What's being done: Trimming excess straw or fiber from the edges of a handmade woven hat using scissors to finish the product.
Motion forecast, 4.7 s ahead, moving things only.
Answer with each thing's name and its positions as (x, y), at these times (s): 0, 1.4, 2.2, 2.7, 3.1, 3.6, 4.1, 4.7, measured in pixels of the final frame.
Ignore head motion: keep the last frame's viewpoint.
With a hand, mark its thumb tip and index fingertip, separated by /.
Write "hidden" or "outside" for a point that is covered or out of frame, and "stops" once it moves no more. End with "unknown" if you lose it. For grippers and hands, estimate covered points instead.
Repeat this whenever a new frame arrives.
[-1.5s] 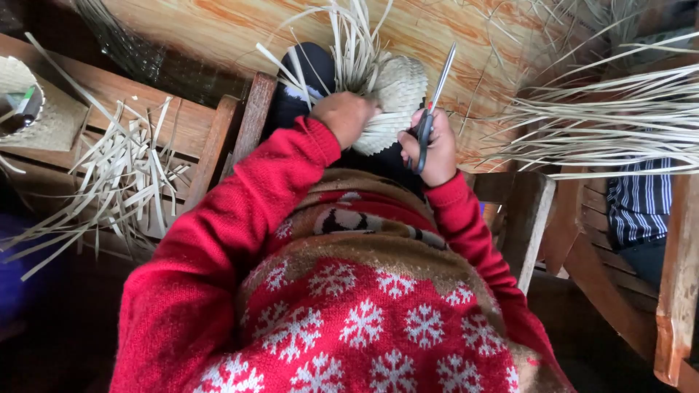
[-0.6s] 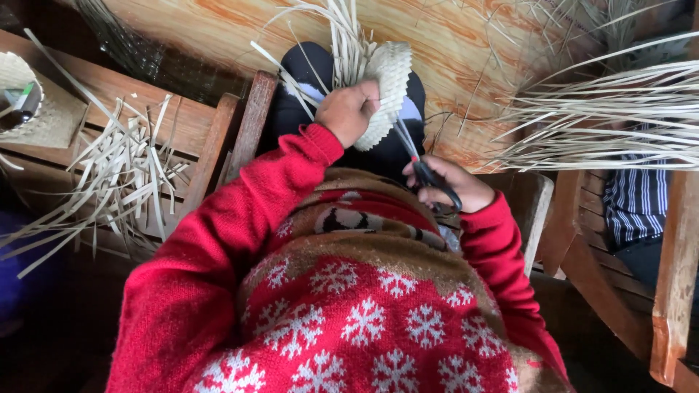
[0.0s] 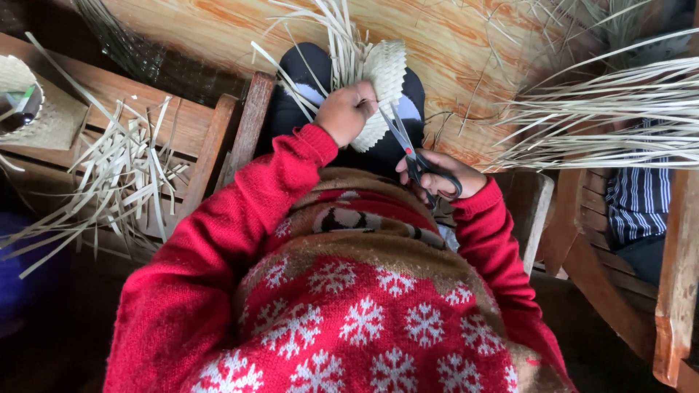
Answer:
woven straw hat: (379, 90) (380, 104) (383, 101) (377, 102) (382, 102) (384, 103) (393, 101) (402, 107)
black-handled scissors: (413, 158) (430, 149) (423, 123) (404, 120) (410, 119) (412, 121) (432, 118) (443, 120)
long straw strip: (299, 98) (246, 88) hidden hidden (109, 129) stops
left hand: (376, 105)/(376, 108) (218, 53)/(202, 53) outside (120, 154)/(98, 130) (90, 134)/(69, 111) (57, 160)/(1, 97) (371, 134)/(374, 115) (393, 136)/(386, 124)
right hand: (421, 182)/(399, 169) (420, 177)/(418, 159) (401, 139)/(413, 120) (384, 137)/(394, 126) (388, 136)/(404, 134) (390, 138)/(404, 134) (402, 139)/(413, 125) (411, 140)/(425, 125)

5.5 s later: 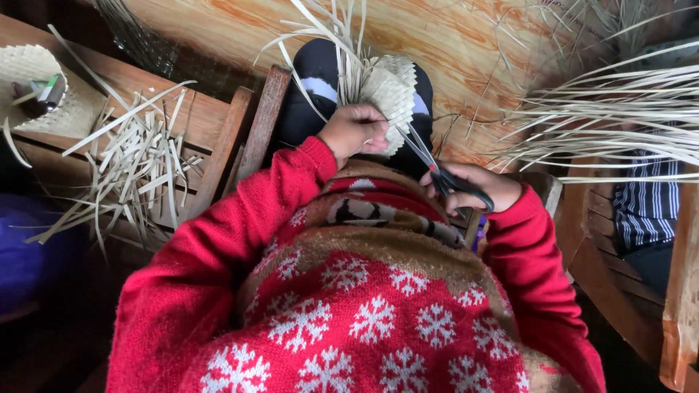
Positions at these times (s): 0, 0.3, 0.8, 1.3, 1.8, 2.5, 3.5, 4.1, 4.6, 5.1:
woven straw hat: (387, 98) (389, 99) (388, 99) (401, 103) (398, 105) (391, 97) (393, 98) stops
black-handled scissors: (436, 172) (427, 164) (412, 151) (423, 150) (431, 129) (435, 172) (413, 151) (411, 149) (436, 158) (445, 125)
straw strip: hidden hidden hidden hidden (302, 93) (279, 128) (282, 118) (280, 120) (115, 125) hidden
left hand: (387, 126)/(389, 127) (387, 130)/(389, 129) (387, 132)/(389, 129) (377, 122)/(381, 120) (383, 127)/(379, 123) (389, 121)/(388, 122) (390, 125)/(389, 128) (391, 128)/(391, 127) (240, 64)/(249, 19) (142, 122)/(139, 91)
right hand: (443, 205)/(426, 188) (442, 193)/(420, 183) (425, 171)/(403, 167) (423, 182)/(415, 168) (405, 144)/(419, 132) (447, 203)/(425, 186) (428, 171)/(404, 170) (428, 168)/(406, 166) (448, 186)/(423, 172) (414, 143)/(430, 119)

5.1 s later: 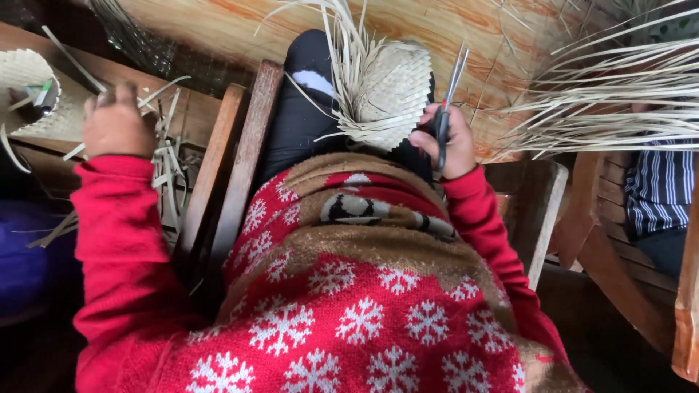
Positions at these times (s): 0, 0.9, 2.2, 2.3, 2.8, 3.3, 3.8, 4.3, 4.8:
woven straw hat: (391, 93) (382, 87) (388, 97) (370, 78) (361, 35) (383, 110) outside (341, 10) (359, 84)
black-handled scissors: (444, 116) (410, 112) (464, 120) (462, 119) (473, 126) (484, 129) (490, 144) (488, 147) (452, 130)
left hand: (135, 123)/(131, 93) (372, 118)/(372, 120) (328, 91)/(331, 98) (304, 74)/(306, 78) (316, 79)/(321, 83) (302, 86)/(310, 86) (298, 28)/(305, 32) (339, 73)/(348, 67) (344, 98)/(345, 101)
right hand: (412, 135)/(429, 109) (392, 129)/(402, 101) (426, 137)/(443, 120) (438, 132)/(448, 115) (444, 135)/(459, 122) (455, 136)/(472, 122) (463, 147)/(476, 139) (459, 151)/(474, 143) (427, 159)/(434, 126)

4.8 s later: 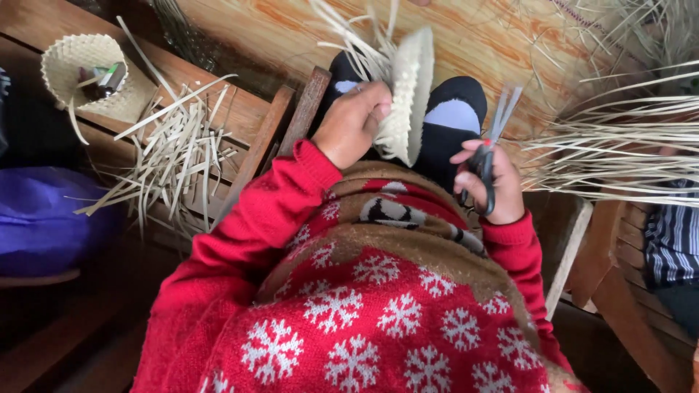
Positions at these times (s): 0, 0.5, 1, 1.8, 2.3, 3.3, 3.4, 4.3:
woven straw hat: (404, 96) (434, 103) (468, 100) (431, 108) (427, 102) (429, 106) stops
black-handled scissors: (486, 150) (464, 171) (474, 162) (462, 173) (450, 163) (507, 181) (528, 178) (469, 125)
left hand: (388, 107)/(388, 110) (428, 110)/(428, 115) (468, 121)/(475, 113) (437, 151)/(439, 146) (429, 148)/(432, 146) (324, 90)/(362, 84) (202, 69)/(220, 46) (423, 140)/(420, 134)
right hand: (458, 174)/(468, 143) (469, 209)/(447, 190) (470, 199)/(453, 158) (477, 206)/(454, 192) (460, 195)/(443, 185) (499, 213)/(485, 181) (514, 208)/(507, 177) (438, 140)/(461, 118)

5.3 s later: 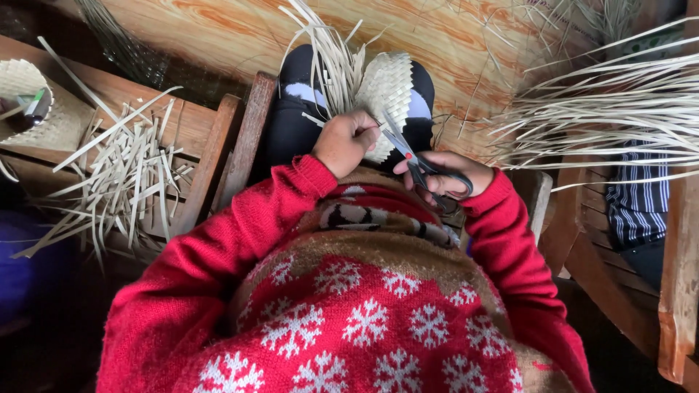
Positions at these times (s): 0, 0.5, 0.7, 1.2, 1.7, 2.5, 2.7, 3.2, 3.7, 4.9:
black-handled scissors: (412, 159) (402, 151) (400, 150) (436, 138) (425, 123) (422, 159) (419, 156) (404, 142) (401, 140) (436, 176)
left hand: (378, 133)/(381, 137) (377, 134)/(381, 135) (376, 133)/(381, 133) (359, 99)/(360, 103) (393, 129)/(396, 122) (383, 116)/(386, 116) (384, 120)/(384, 121) (384, 124)/(386, 122) (378, 128)/(377, 127) (124, 178)/(79, 152)
right hand: (427, 187)/(402, 176) (422, 175)/(393, 167) (416, 174)/(391, 164) (416, 164)/(418, 141) (403, 139)/(417, 117) (434, 184)/(408, 167) (431, 180)/(405, 164) (422, 158)/(394, 152) (419, 155)/(391, 150) (453, 200)/(421, 185)

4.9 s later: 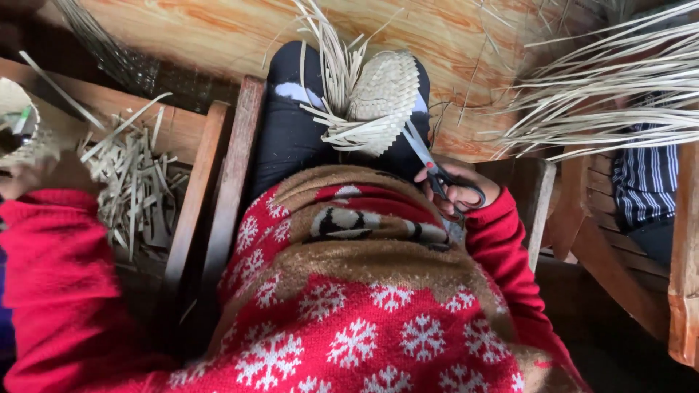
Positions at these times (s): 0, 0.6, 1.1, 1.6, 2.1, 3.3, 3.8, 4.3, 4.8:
black-handled scissors: (433, 169) (423, 166) (430, 167) (426, 164) (413, 147) (426, 168) (418, 158) (404, 143) (433, 161)
left hand: (117, 186)/(70, 162) (377, 128)/(380, 121) (378, 118)/(379, 117) (392, 119)/(380, 116) (380, 113)/(383, 114) (378, 128)/(378, 123) (385, 115)/(383, 121) (386, 118)/(382, 117) (388, 109)/(372, 106)
right hand: (451, 194)/(417, 179) (442, 192)/(411, 177) (452, 194)/(417, 175) (448, 187)/(414, 174) (437, 164)/(400, 158) (440, 194)/(414, 180) (432, 181)/(404, 170) (421, 159)/(393, 154) (450, 183)/(418, 170)

